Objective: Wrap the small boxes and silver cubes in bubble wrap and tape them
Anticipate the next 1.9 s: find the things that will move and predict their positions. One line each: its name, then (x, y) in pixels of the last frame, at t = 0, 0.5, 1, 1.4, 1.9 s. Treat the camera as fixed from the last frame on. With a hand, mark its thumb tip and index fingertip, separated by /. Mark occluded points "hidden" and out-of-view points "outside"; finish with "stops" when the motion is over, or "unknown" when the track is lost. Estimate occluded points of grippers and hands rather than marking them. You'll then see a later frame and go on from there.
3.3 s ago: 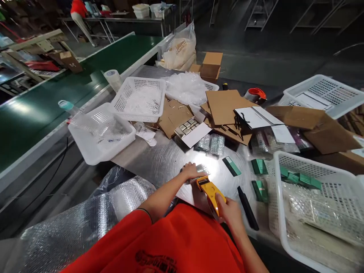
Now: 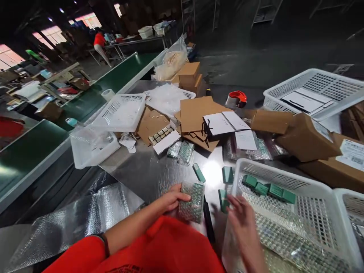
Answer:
bubble-wrapped bundle of green boxes: (192, 202) (185, 197) (212, 177) (210, 168) hidden
small green box: (198, 172) (198, 172) (198, 172) (199, 180) (202, 178)
left hand: (191, 201)/(193, 190) (176, 206)/(184, 190) (196, 180)/(199, 170) (195, 189)/(204, 181) (201, 195)/(205, 186)
right hand: (212, 206)/(220, 192) (177, 204)/(193, 192) (206, 172)/(214, 172) (206, 162)/(210, 163) unknown

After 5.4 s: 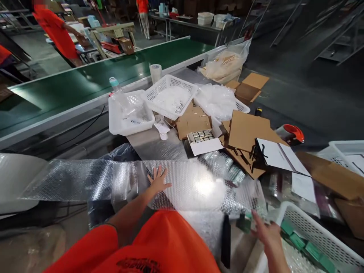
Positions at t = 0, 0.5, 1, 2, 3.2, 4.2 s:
black utility knife: (226, 239) (225, 234) (231, 233) (167, 176) (221, 187) (230, 188)
long bubble wrap sheet: (162, 184) (155, 183) (153, 179) (143, 174) (148, 179) (147, 178)
left hand: (170, 186)/(166, 170) (161, 182)/(161, 166) (163, 185)/(164, 164) (161, 179)/(166, 164) (158, 180)/(165, 165) (150, 177)/(162, 165)
right hand: (253, 210)/(258, 213) (224, 238)/(226, 243) (222, 230)/(221, 230) (169, 177)/(171, 178) (224, 190)/(226, 190) (234, 192)/(236, 192)

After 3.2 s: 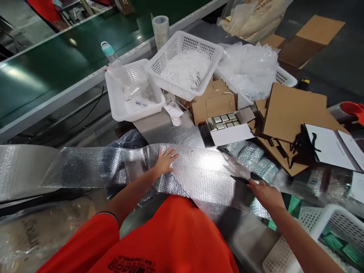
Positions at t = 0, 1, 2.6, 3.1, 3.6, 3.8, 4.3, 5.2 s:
black utility knife: (245, 180) (257, 183) (219, 186) (231, 207) (244, 230) (253, 236) hidden hidden
small green box: (273, 223) (273, 223) (273, 223) (273, 223) (273, 223) (273, 223) (273, 223) (256, 194)
small green box: hidden hidden (273, 217) (273, 217) (273, 217) (273, 217) (275, 215) (264, 198)
long bubble wrap sheet: (162, 171) (161, 169) (159, 171) (148, 173) (144, 172) (146, 168) (141, 169) (141, 169)
narrow bubble wrap strip: hidden (209, 157) (209, 157) (135, 145) (133, 146) (133, 146) (133, 146) hidden
left hand: (173, 170)/(179, 154) (163, 168)/(175, 155) (196, 174)/(201, 163) (154, 136)/(147, 127) (194, 185)/(201, 169) (195, 182)/(204, 168) (192, 185)/(202, 173) (189, 192)/(200, 177)
right hand: (250, 185)/(252, 184) (263, 188)/(264, 187) (225, 191)/(220, 185) unknown

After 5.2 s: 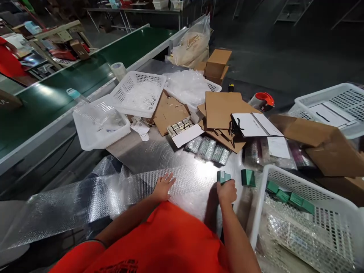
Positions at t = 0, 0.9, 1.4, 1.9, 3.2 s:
small green box: (221, 177) (175, 175) (172, 176) (173, 181) (172, 182)
small green box: (226, 178) (180, 174) (175, 177) (176, 180) (174, 182)
left hand: (168, 197)/(176, 179) (166, 184)/(171, 174) (166, 182)/(172, 175) (170, 179)/(171, 177) (177, 179)/(172, 171)
right hand: (220, 182)/(229, 181) (177, 180)/(184, 176) (173, 183)/(175, 177) (181, 183)/(181, 180) (238, 177)/(248, 175)

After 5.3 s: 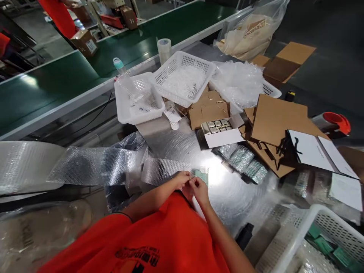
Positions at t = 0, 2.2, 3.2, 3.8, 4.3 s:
small green box: (196, 176) (192, 178) (200, 177) (194, 176) (205, 178)
small green box: (199, 177) (196, 178) (203, 177) (198, 176) (209, 178)
small green box: (204, 178) (201, 178) (206, 176) (201, 176) (212, 178)
left hand: (196, 175)/(193, 177) (194, 175)/(189, 175) (206, 183)/(200, 183) (191, 179)/(191, 177) (206, 182)/(203, 180)
right hand: (189, 178)/(193, 185) (193, 181)/(199, 180) (203, 184)/(206, 182) (191, 183)/(204, 178) (207, 184)/(216, 179)

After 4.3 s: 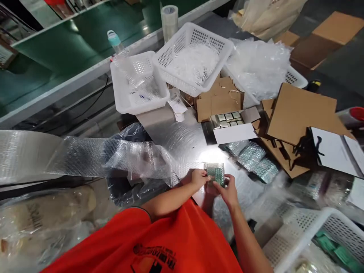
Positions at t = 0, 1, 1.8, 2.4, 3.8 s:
black utility knife: (250, 234) (250, 234) (250, 234) (237, 215) (248, 232)
left hand: (211, 178)/(208, 176) (196, 181)/(201, 169) (194, 181)/(199, 176) (190, 181)/(195, 171) (188, 179)/(195, 170)
right hand: (214, 182)/(223, 177) (213, 179)/(218, 174) (211, 185)/(212, 176) (232, 221)/(233, 212) (219, 193)/(223, 187)

